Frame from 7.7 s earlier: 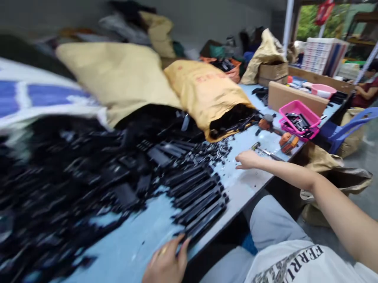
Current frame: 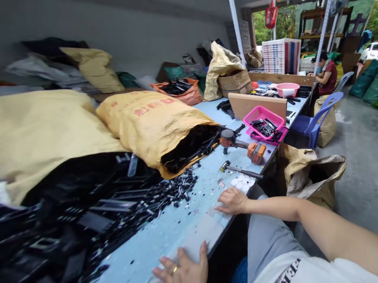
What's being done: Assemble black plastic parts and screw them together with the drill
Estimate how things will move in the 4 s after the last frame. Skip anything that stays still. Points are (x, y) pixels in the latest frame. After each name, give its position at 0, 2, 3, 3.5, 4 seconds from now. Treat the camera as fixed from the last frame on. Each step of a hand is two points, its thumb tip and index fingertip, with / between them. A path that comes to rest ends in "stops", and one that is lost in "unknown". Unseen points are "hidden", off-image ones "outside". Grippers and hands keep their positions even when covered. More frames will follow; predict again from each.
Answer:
left hand: (201, 243)/(179, 249) (240, 214)/(242, 234) unknown
right hand: (215, 211)/(222, 202) (214, 222)/(222, 214) (219, 222)/(222, 222) (219, 213)/(227, 208) (218, 215)/(222, 215)

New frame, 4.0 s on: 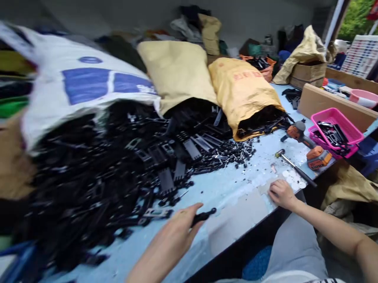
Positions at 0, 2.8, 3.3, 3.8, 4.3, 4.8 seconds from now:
black slotted plastic arm: (200, 217) hidden (241, 207) (236, 225) (230, 241) (226, 247)
long black plastic channel: hidden (250, 202) (247, 204) (243, 221) (236, 228) (232, 227)
right hand: (269, 191)/(270, 193) (244, 211)/(236, 196) (244, 210)/(236, 195) (236, 184)/(234, 178) (240, 129)/(245, 124) unknown

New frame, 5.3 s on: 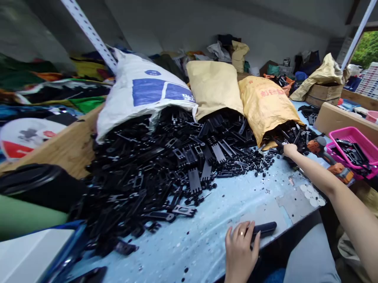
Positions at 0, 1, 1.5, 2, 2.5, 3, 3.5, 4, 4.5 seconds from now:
long black plastic channel: (260, 230) (267, 217) (257, 222) (257, 229) (253, 231) (253, 226) (263, 216) stops
black plastic hinge bar: hidden (294, 231) (292, 222) (287, 222) (282, 224) (280, 217) (290, 211) stops

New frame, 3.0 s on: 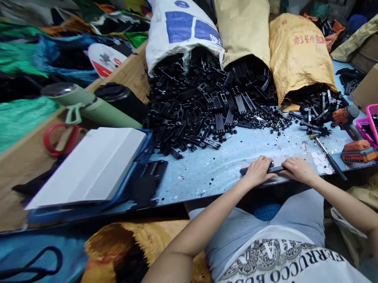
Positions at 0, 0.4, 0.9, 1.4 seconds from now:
long black plastic channel: (255, 168) (265, 164) stops
black plastic hinge bar: (279, 169) (289, 167) stops
right hand: (281, 171)/(284, 167) (283, 145)/(283, 142) (285, 140)/(283, 138) (281, 159)/(278, 160)

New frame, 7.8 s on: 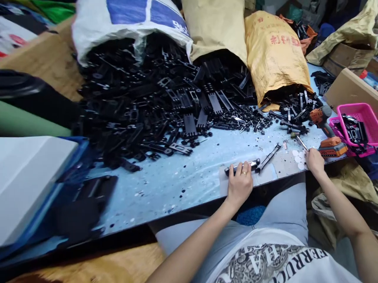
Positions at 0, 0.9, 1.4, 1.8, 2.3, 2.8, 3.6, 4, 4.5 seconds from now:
black slotted plastic arm: (243, 169) (250, 168) (242, 219) (270, 238) (235, 142) (228, 141) stops
long black plastic channel: (242, 166) (248, 165) (240, 215) (272, 236) (233, 139) (228, 137) stops
black plastic hinge bar: (269, 158) (269, 158) (272, 214) (278, 236) (236, 140) (229, 139) stops
small hammer with black grip: (307, 149) (312, 152) (311, 161) stops
black slotted plastic arm: hidden hidden hidden hidden hidden (135, 131) (229, 166) (237, 165) (236, 161)
long black plastic channel: hidden hidden hidden hidden (227, 103) (230, 98) (250, 156) (251, 167) (248, 159)
left hand: (252, 175)/(255, 164) (251, 166)/(248, 159) (234, 207)/(233, 210) unknown
right hand: (308, 151)/(309, 155) (304, 153)/(308, 150) (281, 227)/(282, 199) (269, 219)/(248, 204) (232, 111)/(233, 106) (229, 105)/(233, 99) (247, 160)/(243, 152) (246, 158)/(240, 149) (245, 167)/(240, 151)

